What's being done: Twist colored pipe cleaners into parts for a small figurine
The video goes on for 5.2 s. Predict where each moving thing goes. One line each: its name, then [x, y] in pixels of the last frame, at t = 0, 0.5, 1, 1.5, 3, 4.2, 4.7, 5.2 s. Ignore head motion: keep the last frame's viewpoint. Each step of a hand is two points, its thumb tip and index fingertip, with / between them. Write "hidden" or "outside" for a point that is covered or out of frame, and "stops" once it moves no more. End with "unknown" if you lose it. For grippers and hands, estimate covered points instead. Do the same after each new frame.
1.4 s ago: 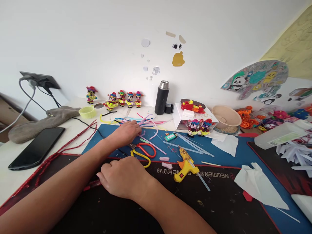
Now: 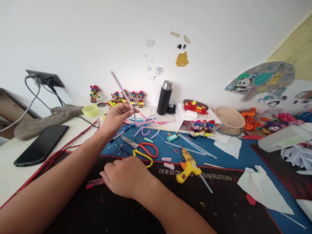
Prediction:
light purple pipe cleaner: [125, 95] [137, 99] [144, 125] [145, 125] [149, 130] [126, 142] [125, 141] [122, 142]
left hand: [136, 109]/[132, 109] [125, 116]/[124, 114] [129, 126]/[129, 128] [131, 130]/[132, 134] [125, 119]/[132, 124] [120, 117]/[126, 124] [124, 120]/[129, 126] [125, 124]/[129, 132]
right hand: [99, 174]/[110, 173] [118, 145]/[120, 152] [136, 127]/[135, 132] [139, 125]/[137, 132] [136, 127]/[134, 130] [123, 135]/[125, 147] [119, 145]/[120, 156] [117, 150]/[117, 162]

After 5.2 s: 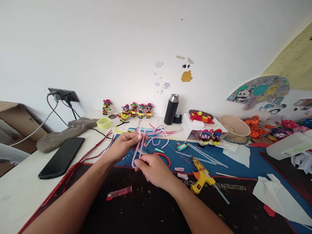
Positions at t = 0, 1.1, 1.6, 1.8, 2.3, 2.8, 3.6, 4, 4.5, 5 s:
light purple pipe cleaner: [140, 152] [133, 161] [133, 164] [132, 164] [135, 162] [138, 164] [138, 168] [146, 166] [144, 170] [142, 176]
left hand: [144, 135]/[145, 143] [150, 151]/[146, 158] [151, 155]/[145, 163] [150, 154]/[146, 161] [151, 148]/[148, 155] [152, 152]/[152, 158] [153, 155]/[149, 165] [149, 145]/[148, 149] [147, 146]/[150, 145] [144, 150]/[145, 150]
right hand: [135, 161]/[135, 172] [151, 139]/[148, 147] [148, 143]/[150, 150] [149, 143]/[151, 150] [149, 141]/[150, 147] [151, 140]/[151, 147] [147, 143]/[147, 149] [147, 142]/[149, 150] [143, 146]/[145, 153] [140, 151]/[143, 157]

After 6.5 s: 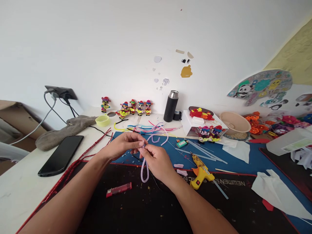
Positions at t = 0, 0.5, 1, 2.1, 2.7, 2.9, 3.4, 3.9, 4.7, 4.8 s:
light purple pipe cleaner: [144, 164] [143, 161] [142, 147] [140, 141] [139, 141] [138, 141] [137, 141] stops
left hand: [145, 143]/[146, 145] [146, 142]/[143, 145] [140, 131]/[137, 133] [135, 126]/[132, 128] [131, 124]/[130, 125] [131, 124]/[130, 125] [129, 122]/[128, 123] [128, 122]/[127, 123] stops

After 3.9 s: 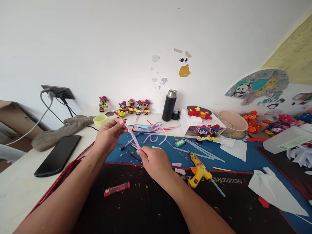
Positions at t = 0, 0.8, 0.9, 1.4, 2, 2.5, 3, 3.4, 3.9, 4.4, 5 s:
left hand: [126, 121]/[124, 123] [126, 123]/[124, 125] [126, 123]/[124, 125] [125, 121]/[124, 123] [138, 128]/[135, 132] [134, 128]/[137, 126] [137, 137]/[142, 135] [136, 134]/[137, 135] [130, 128]/[131, 128] stops
right hand: [139, 150]/[141, 156] [139, 149]/[138, 158] [139, 149]/[137, 159] [138, 148]/[137, 154] [141, 148]/[141, 155] [139, 146]/[136, 156] [138, 144]/[136, 157] [138, 144]/[135, 155] [140, 140]/[137, 152] stops

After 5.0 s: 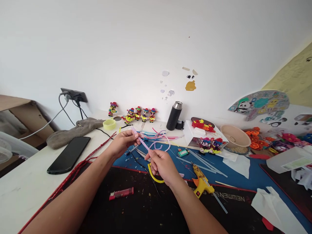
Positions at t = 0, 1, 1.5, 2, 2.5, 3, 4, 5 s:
light purple pipe cleaner: [143, 143] [149, 145] [151, 147] [149, 148] [148, 149] [146, 152] stops
left hand: [140, 135]/[140, 137] [148, 143]/[148, 143] [149, 148]/[149, 150] [149, 145]/[146, 150] [149, 149]/[148, 152] [148, 149]/[151, 150] [147, 149]/[149, 151] [151, 153]/[148, 154]
right hand: [148, 147]/[146, 160] [154, 143]/[153, 151] [154, 144]/[153, 149] [148, 148]/[148, 154] [145, 152]/[146, 158] [145, 154]/[146, 160] [144, 155]/[145, 161] [148, 147]/[150, 155]

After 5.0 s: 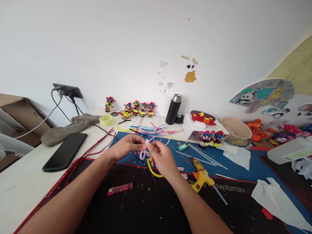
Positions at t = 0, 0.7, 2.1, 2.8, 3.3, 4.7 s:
light purple pipe cleaner: [145, 149] [143, 159] [151, 148] [151, 138] [148, 144] [150, 147]
left hand: [149, 148]/[147, 150] [149, 155]/[146, 159] [154, 152]/[145, 160] [150, 140]/[147, 149] [151, 143]/[146, 151] [152, 148]/[149, 155]
right hand: [146, 142]/[148, 150] [145, 145]/[146, 149] [153, 138]/[155, 145] [156, 136]/[155, 141] [150, 140]/[149, 143] [152, 139]/[153, 147]

